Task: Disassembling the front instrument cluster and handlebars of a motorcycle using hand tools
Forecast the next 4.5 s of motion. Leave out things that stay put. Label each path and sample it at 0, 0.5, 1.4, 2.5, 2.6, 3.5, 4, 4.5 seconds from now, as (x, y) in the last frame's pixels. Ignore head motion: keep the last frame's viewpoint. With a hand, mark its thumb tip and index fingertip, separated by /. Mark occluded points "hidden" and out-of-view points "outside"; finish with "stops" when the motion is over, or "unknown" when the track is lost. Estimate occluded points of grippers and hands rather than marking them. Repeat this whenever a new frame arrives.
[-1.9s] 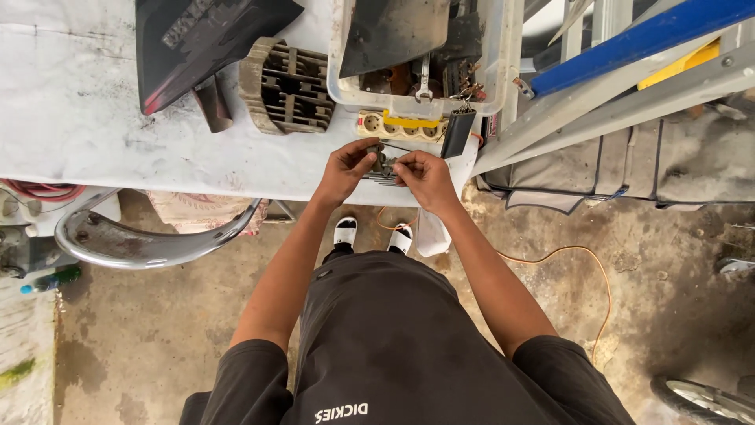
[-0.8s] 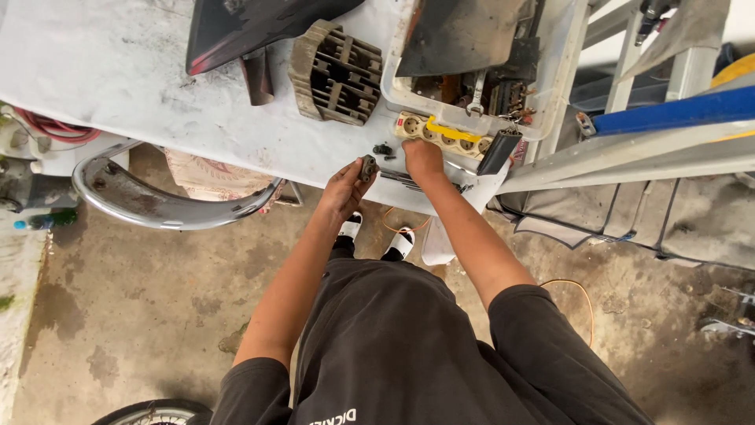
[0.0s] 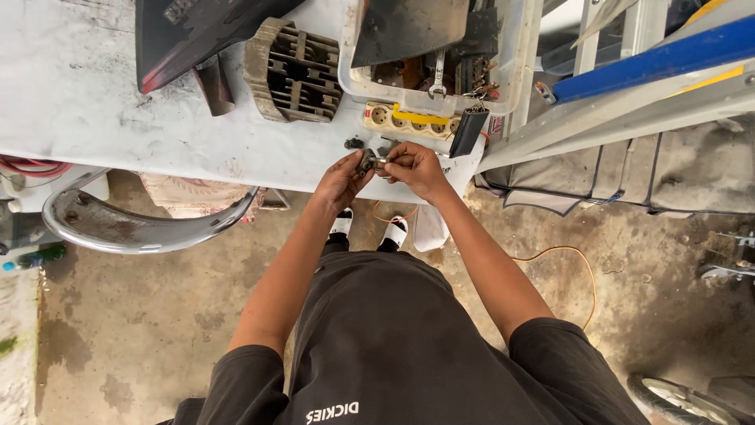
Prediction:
dark metal handlebar clamp with bolts: (367, 163) (367, 172) (327, 154) stops
gray-brown metal clamp block: (386, 146) (386, 146) (386, 146) (389, 145) (399, 145) (424, 136) (414, 138) (360, 137)
L-shaped steel socket wrench: (415, 144) (415, 144) (402, 145) (421, 148) (425, 153) (456, 168) (436, 164) (395, 153)
left hand: (363, 150)/(364, 153) (366, 162)/(365, 161) (323, 157)/(322, 145) (384, 159)/(381, 135) (398, 157)/(387, 142) (418, 143)/(411, 103) (405, 146)/(405, 110) (358, 141)/(358, 128)
right hand: (384, 168)/(387, 157) (371, 179)/(377, 165) (403, 161)/(404, 151) (413, 152)/(420, 140) (415, 154)/(413, 143) (430, 149)/(432, 139) (399, 153)/(413, 144) (391, 157)/(395, 149)

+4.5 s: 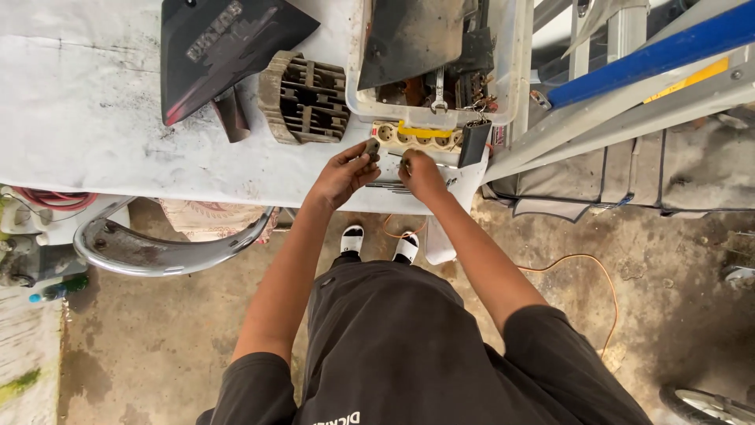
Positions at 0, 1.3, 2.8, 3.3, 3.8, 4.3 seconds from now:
gray-brown metal clamp block: (372, 149) (399, 184) hidden hidden hidden hidden
L-shaped steel socket wrench: (405, 163) hidden hidden outside outside hidden
left hand: (369, 154)/(368, 143) (391, 186)/(395, 175) (492, 388)/(501, 391) outside outside outside
right hand: (400, 168)/(403, 161) (397, 208)/(402, 179) outside outside outside outside

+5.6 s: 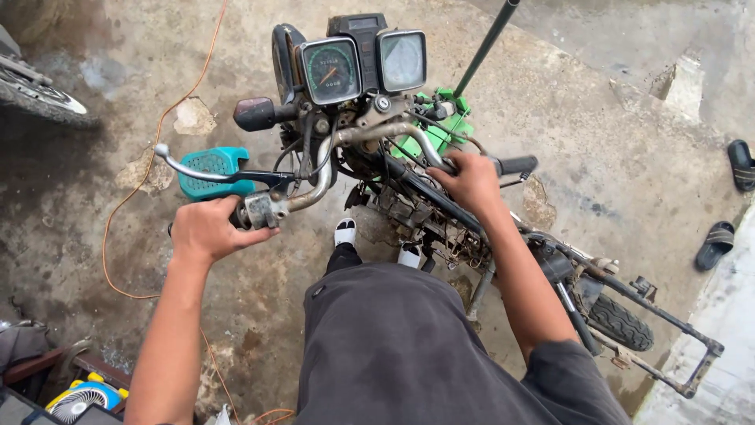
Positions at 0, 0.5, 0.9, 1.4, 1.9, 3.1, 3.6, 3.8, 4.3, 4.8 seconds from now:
L-shaped steel socket wrench: hidden hidden hidden hidden hidden hidden (337, 204) (336, 206) (374, 205) hidden
chrome handlebar with black grips and lever: (372, 133) (368, 152) (370, 161) (384, 164) (385, 159) (381, 161) (378, 162) (377, 162) (381, 161) (397, 164)
left hand: (275, 240)/(236, 218) (247, 239)/(203, 211) (236, 230)/(210, 214) (274, 253)/(261, 246) (306, 257)/(277, 248) (273, 260)/(270, 236) (273, 257)/(269, 235) (263, 247)/(264, 227) (235, 226)/(240, 223) (264, 258)/(260, 251)
right hand: (427, 175)/(442, 170) (427, 200)/(437, 189) (435, 199)/(438, 186) (453, 175)/(455, 170) (443, 187)/(447, 174) (402, 193)/(404, 180) (323, 214)/(326, 215) (326, 213)/(319, 209) (362, 217)/(362, 196) (454, 201)/(471, 166)

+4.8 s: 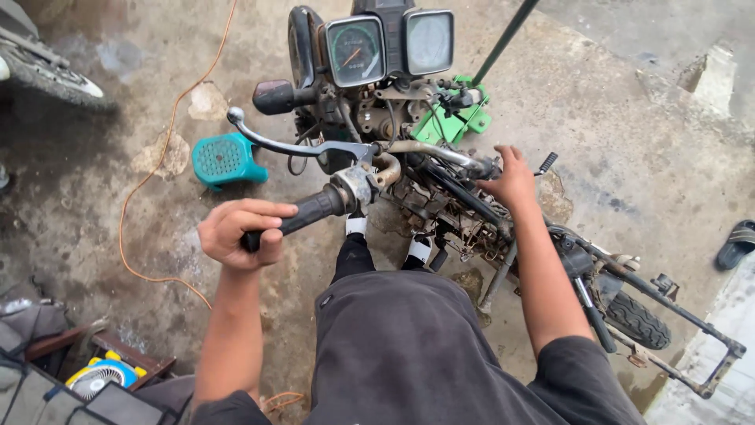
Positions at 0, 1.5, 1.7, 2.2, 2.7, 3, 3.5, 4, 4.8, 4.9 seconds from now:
L-shaped steel socket wrench: hidden (421, 51) (420, 54) (399, 59) (397, 55) (483, 112) (397, 124) (339, 159) (328, 137) (351, 131)
chrome handlebar with black grips and lever: (415, 148) (417, 60) (416, 61) (425, 73) (423, 76) (415, 122) (407, 127) (392, 147) (396, 164) (397, 160)
left hand: (284, 238)/(279, 231) outside outside/(286, 12) outside/(356, 7) outside (486, 16)/(429, 10) (272, 254)/(253, 229) (313, 197)/(315, 182) (315, 204)/(325, 176) (314, 207)/(324, 177)
right hand: (472, 187)/(491, 151) (399, 51)/(410, 25) (403, 49)/(404, 32) (397, 62)/(399, 1) (400, 54)/(397, 8) (456, 105)/(461, 89) (370, 129)/(362, 123) (325, 174)/(349, 180) (327, 158)/(345, 167) (345, 156)/(356, 162)

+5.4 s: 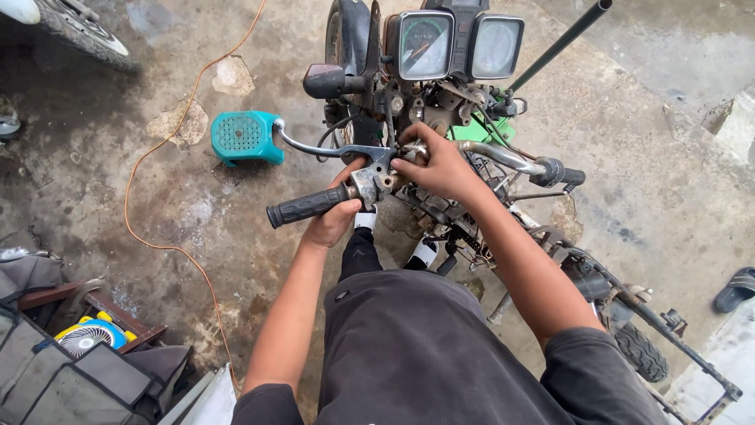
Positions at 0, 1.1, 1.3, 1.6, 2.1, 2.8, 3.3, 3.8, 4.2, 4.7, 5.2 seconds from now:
L-shaped steel socket wrench: (414, 150) (402, 159) (406, 160) (406, 159) (412, 168) (502, 205) (538, 266) (325, 330) outside outside (206, 414)
chrome handlebar with black grips and lever: (454, 146) (444, 154) (446, 149) (449, 146) (442, 142) (450, 145) (440, 141) stops
left hand: (363, 204)/(361, 159) (347, 186)/(362, 171) (337, 180)/(364, 172) (346, 187)/(366, 173) (341, 179)/(363, 168) (335, 184)/(357, 170) (345, 218)/(375, 209) (271, 348)/(265, 338) outside outside (174, 406)/(170, 385)
right hand: (397, 169)/(401, 147) (387, 169)/(383, 154) (391, 166)/(387, 150) (389, 164)/(386, 151) (395, 167)/(394, 155) (510, 192)/(493, 167) (522, 233)/(513, 226) (283, 321)/(290, 325) outside outside (152, 380)/(156, 383)

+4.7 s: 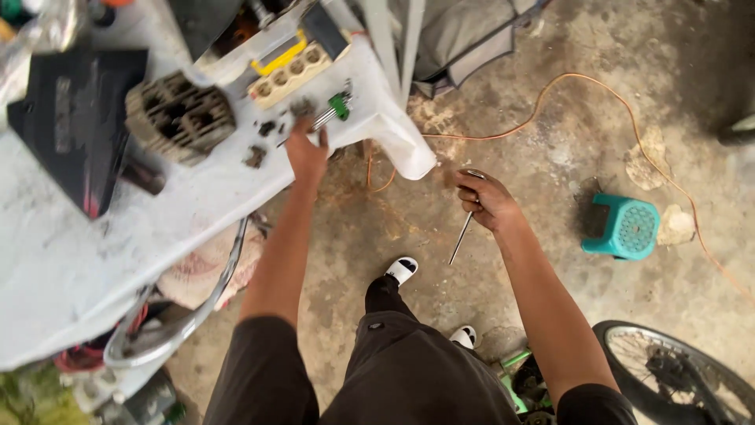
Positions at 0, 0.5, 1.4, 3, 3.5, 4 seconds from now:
L-shaped steel socket wrench: (468, 213) (669, 390) hidden hidden hidden hidden
left hand: (325, 132)/(316, 118) (647, 323)/(652, 310) outside unknown
right hand: (455, 178)/(459, 175) (754, 382)/(732, 368) outside outside outside outside

